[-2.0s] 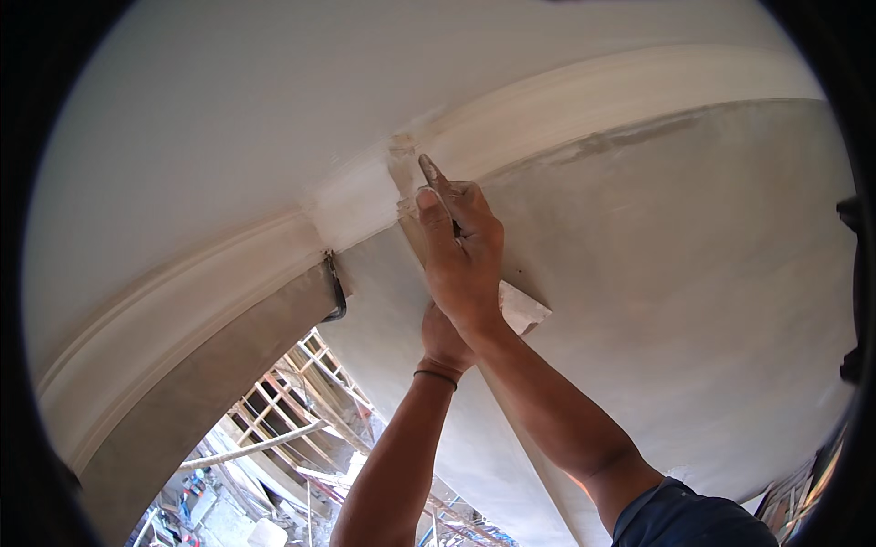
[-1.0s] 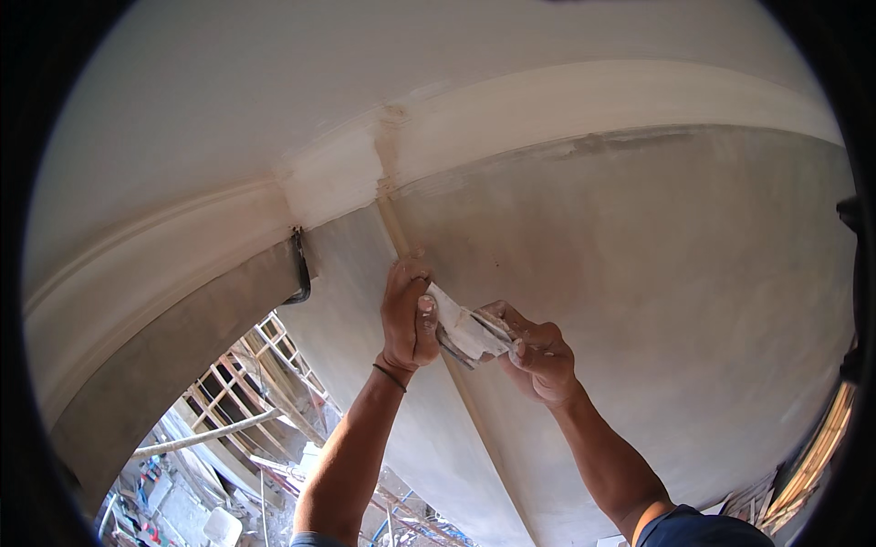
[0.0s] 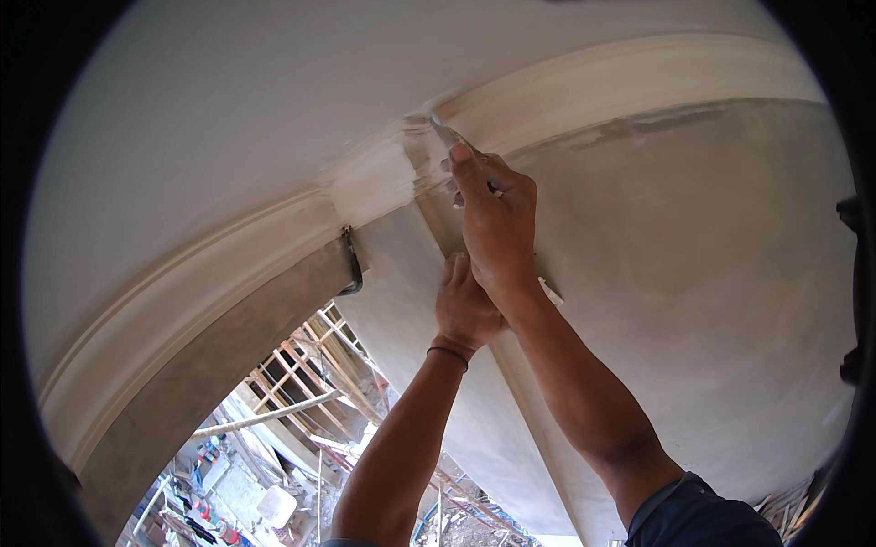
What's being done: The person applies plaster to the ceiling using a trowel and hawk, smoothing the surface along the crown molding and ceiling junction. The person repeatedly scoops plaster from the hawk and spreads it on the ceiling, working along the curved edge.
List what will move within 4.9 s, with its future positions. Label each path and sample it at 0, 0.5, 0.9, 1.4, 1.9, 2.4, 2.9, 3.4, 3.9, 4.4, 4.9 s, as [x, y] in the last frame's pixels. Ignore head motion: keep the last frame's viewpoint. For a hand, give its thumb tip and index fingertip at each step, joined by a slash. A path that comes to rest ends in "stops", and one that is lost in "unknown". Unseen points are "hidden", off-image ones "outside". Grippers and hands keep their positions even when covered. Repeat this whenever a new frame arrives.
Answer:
narrow metal scraper blade: [456, 145] [440, 149] [450, 146] [447, 147] [439, 145] [431, 145] [569, 218] [622, 356] [582, 476] [589, 409] [564, 262]
wide metal scraper plate with plaster: [550, 291] [539, 289] [539, 290] [539, 292] [533, 291] [528, 293] [520, 303] [509, 295] [534, 441] [523, 498] outside
left hand: [524, 287]/[507, 261] [519, 291]/[499, 251] [517, 292]/[500, 247] [517, 284]/[497, 255] [512, 295]/[490, 250] [506, 286]/[491, 257] [494, 285]/[485, 270] [476, 279]/[470, 270] [510, 459]/[520, 444] [506, 514]/[511, 503] outside
right hand: [453, 149]/[440, 171] [425, 158]/[417, 158] [438, 152]/[431, 165] [434, 150]/[424, 165] [420, 151]/[417, 151] [415, 152]/[414, 142] [575, 235]/[565, 201] [624, 358]/[617, 364] [590, 473]/[572, 465] [597, 403]/[580, 392] [586, 285]/[567, 263]

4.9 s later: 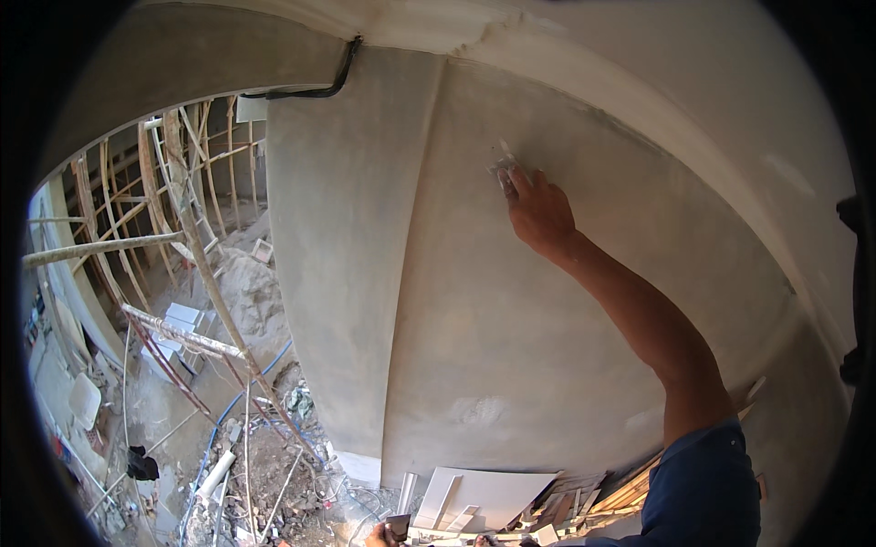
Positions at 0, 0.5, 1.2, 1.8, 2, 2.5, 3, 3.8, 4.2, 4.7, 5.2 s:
narrow metal scraper blade: [504, 171] [492, 195] [464, 428] [540, 177] [540, 82] [528, 36] [543, 38] [468, 42] [473, 32] stops
wide metal scraper plate with plaster: [397, 526] [343, 504] [343, 474] [408, 301] [478, 198] [486, 186] [488, 187] [472, 190] stops
left hand: [388, 525]/[390, 527] [332, 506]/[339, 512] [328, 476]/[329, 467] [395, 264]/[376, 261] [482, 178]/[471, 165] [481, 173]/[472, 160] [482, 175]/[473, 162] [458, 167]/[450, 161] stops
right hand: [512, 195]/[505, 172] [497, 217]/[498, 206] [473, 430]/[462, 426] [538, 185]/[544, 175] [547, 94]/[554, 81] [532, 41]/[536, 32] [534, 38]/[544, 32] [442, 46]/[488, 38] [446, 39]/[493, 34] [440, 38]/[484, 30] [444, 38]/[484, 30]

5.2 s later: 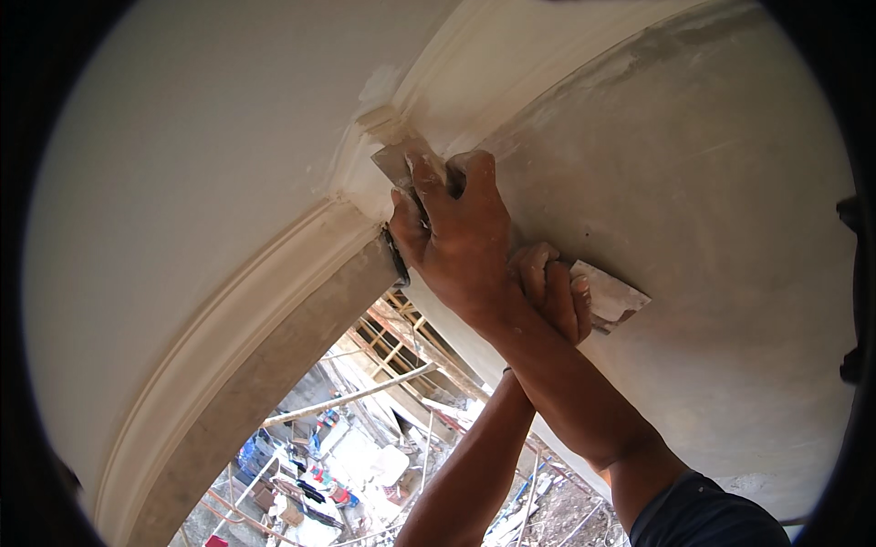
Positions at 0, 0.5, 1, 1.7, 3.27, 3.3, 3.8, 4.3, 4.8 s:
narrow metal scraper blade: [404, 170] [395, 159] [398, 168] [387, 164] [405, 156] [399, 154] [423, 152] [434, 152] [479, 114]
wide metal scraper plate with plaster: [609, 297] [610, 295] [610, 296] [609, 295] [610, 295] [610, 295] [625, 284] [610, 308] [619, 276]
left hand: [579, 277]/[564, 275] [580, 275]/[565, 272] [582, 274]/[565, 274] [580, 274]/[564, 274] [580, 273]/[565, 266] [580, 272]/[565, 266] [603, 289]/[579, 242] [597, 266]/[578, 236] [603, 261]/[585, 253]
right hand: [399, 198]/[409, 148] [394, 192]/[409, 147] [396, 194]/[410, 150] [393, 196]/[404, 150] [405, 191]/[416, 150] [404, 191]/[415, 150] [422, 179]/[427, 136] [436, 169]/[434, 136] [495, 106]/[476, 106]

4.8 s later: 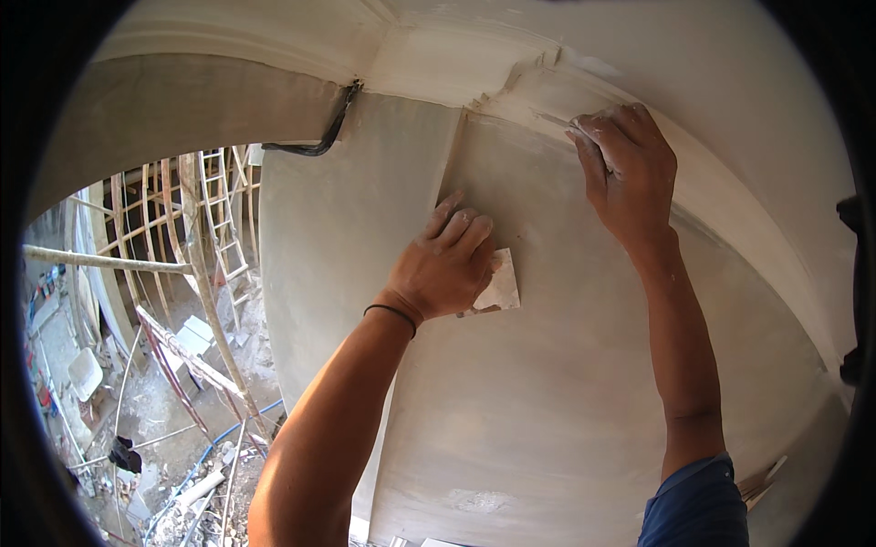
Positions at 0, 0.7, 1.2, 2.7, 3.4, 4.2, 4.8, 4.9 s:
narrow metal scraper blade: [567, 126] [558, 94] [556, 88] [556, 125] [542, 133] [547, 127] [527, 141] [521, 145]
right hand: [576, 134]/[579, 126] [565, 107]/[566, 99] [568, 96]/[567, 85] [563, 118]/[564, 126] [552, 110]/[559, 128] [554, 101]/[554, 106] [543, 116]/[546, 130] [535, 125]/[537, 139]

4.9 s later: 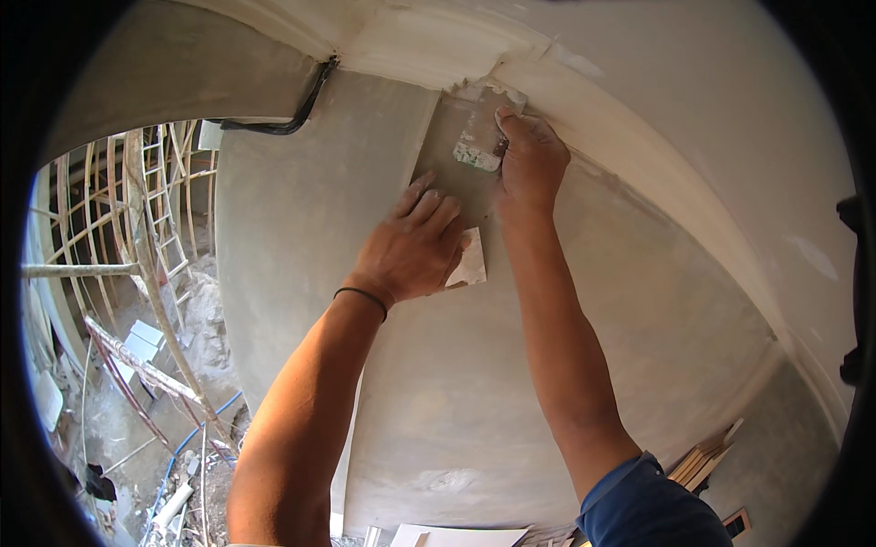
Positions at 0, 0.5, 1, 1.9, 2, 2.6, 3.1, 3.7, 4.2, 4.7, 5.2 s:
narrow metal scraper blade: [487, 129] [480, 132] [479, 127] [475, 130] [474, 130] [474, 128] [575, 348] [526, 506] [542, 524] [573, 529] [545, 535]
wide metal scraper plate with plaster: [467, 260] [468, 260] [468, 259] [470, 261] [470, 265] [470, 265] [464, 299] outside outside outside outside
left hand: [462, 244]/[453, 229] [464, 243]/[453, 231] [465, 242]/[453, 232] [466, 244]/[454, 233] [466, 243]/[454, 233] [463, 243]/[457, 228] [450, 275]/[438, 283] [520, 520]/[512, 532] [510, 530]/outside [503, 544]/outside outside/[483, 541]
right hand: [503, 110]/[504, 124] [488, 123]/[492, 123] [487, 117]/[491, 121] [484, 118]/[490, 126] [486, 115]/[492, 125] [483, 118]/[488, 128] [586, 323]/[576, 331] [521, 497]/[530, 497] [555, 536]/[555, 528] [590, 519]/[597, 521] [566, 533]/[562, 535]

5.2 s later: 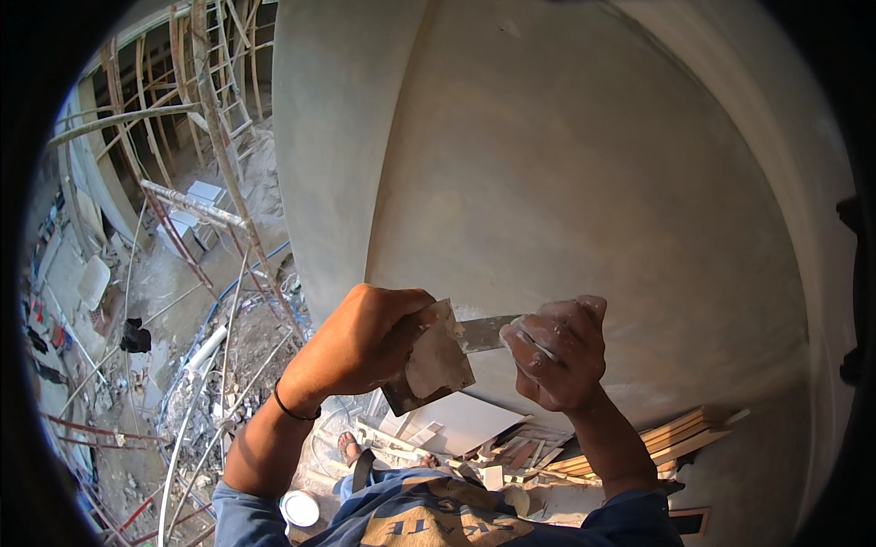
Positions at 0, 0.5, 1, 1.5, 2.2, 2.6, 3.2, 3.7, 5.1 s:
narrow metal scraper blade: [490, 334] [519, 263] outside outside outside outside outside outside outside
wide metal scraper plate with plaster: [430, 358] [415, 324] [462, 79] stops
left hand: [425, 321]/[426, 317] [413, 286]/[405, 292] [450, 73]/[454, 62] stops
right hand: [516, 349]/[505, 336] [526, 274]/[538, 264] outside outside outside outside outside outside outside

